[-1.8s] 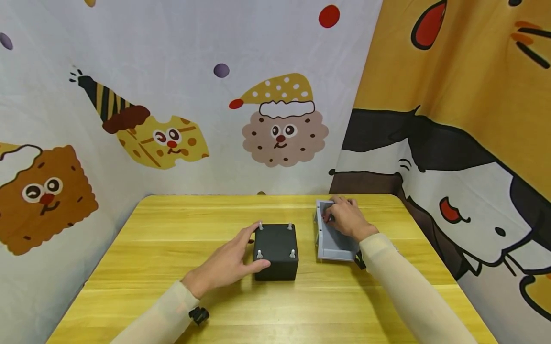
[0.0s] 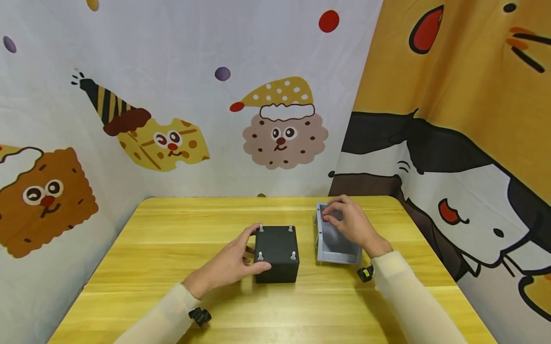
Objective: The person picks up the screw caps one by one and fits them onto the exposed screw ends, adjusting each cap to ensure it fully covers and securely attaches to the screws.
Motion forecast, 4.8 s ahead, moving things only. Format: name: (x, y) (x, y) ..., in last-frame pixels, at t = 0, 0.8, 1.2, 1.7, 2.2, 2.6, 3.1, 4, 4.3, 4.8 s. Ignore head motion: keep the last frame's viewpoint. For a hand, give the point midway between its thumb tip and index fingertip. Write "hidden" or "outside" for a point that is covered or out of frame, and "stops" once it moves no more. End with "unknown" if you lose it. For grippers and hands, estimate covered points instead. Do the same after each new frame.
small red screw cap: (324, 216) (315, 218) (310, 218) (302, 219) (295, 221) (293, 222) stops
right hand: (327, 218) (316, 220) (311, 221) (302, 223) (296, 224) (293, 224) (291, 225) (291, 227) stops

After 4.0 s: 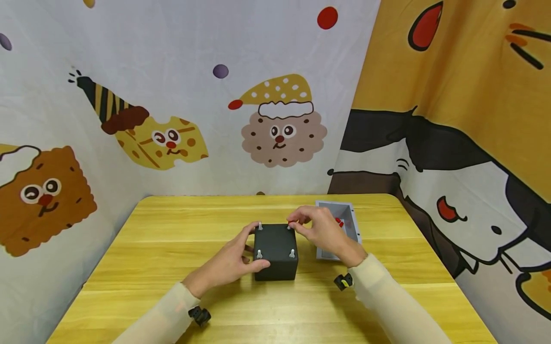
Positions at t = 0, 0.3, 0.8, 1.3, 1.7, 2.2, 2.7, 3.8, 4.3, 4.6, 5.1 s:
right hand: (290, 225) (289, 226) (290, 228) (293, 227) (299, 225) (309, 223) (318, 221) (329, 220) stops

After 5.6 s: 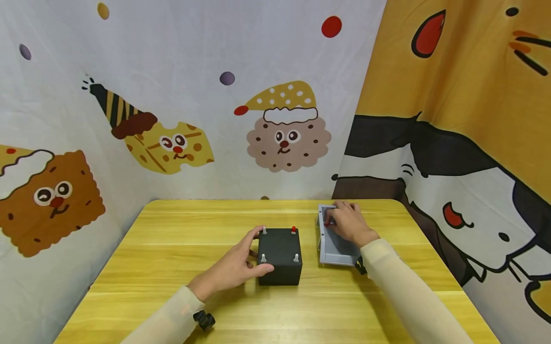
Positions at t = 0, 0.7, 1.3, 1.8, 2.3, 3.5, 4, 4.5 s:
small red screw cap: (327, 224) (328, 224) (329, 220) (329, 220) (326, 222) (312, 239) (309, 244) (307, 246)
right hand: (329, 227) (330, 229) (330, 223) (332, 222) (328, 225) (314, 241) (309, 245) (307, 249)

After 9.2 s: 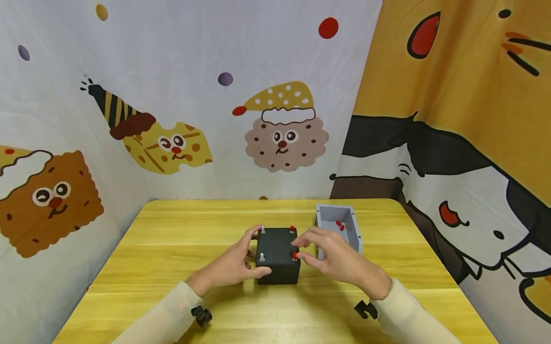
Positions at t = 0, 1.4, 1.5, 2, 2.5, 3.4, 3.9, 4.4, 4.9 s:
right hand: (296, 253) (307, 245) (309, 245) (315, 242) (321, 235) (329, 230) (333, 228) (336, 227) (339, 224)

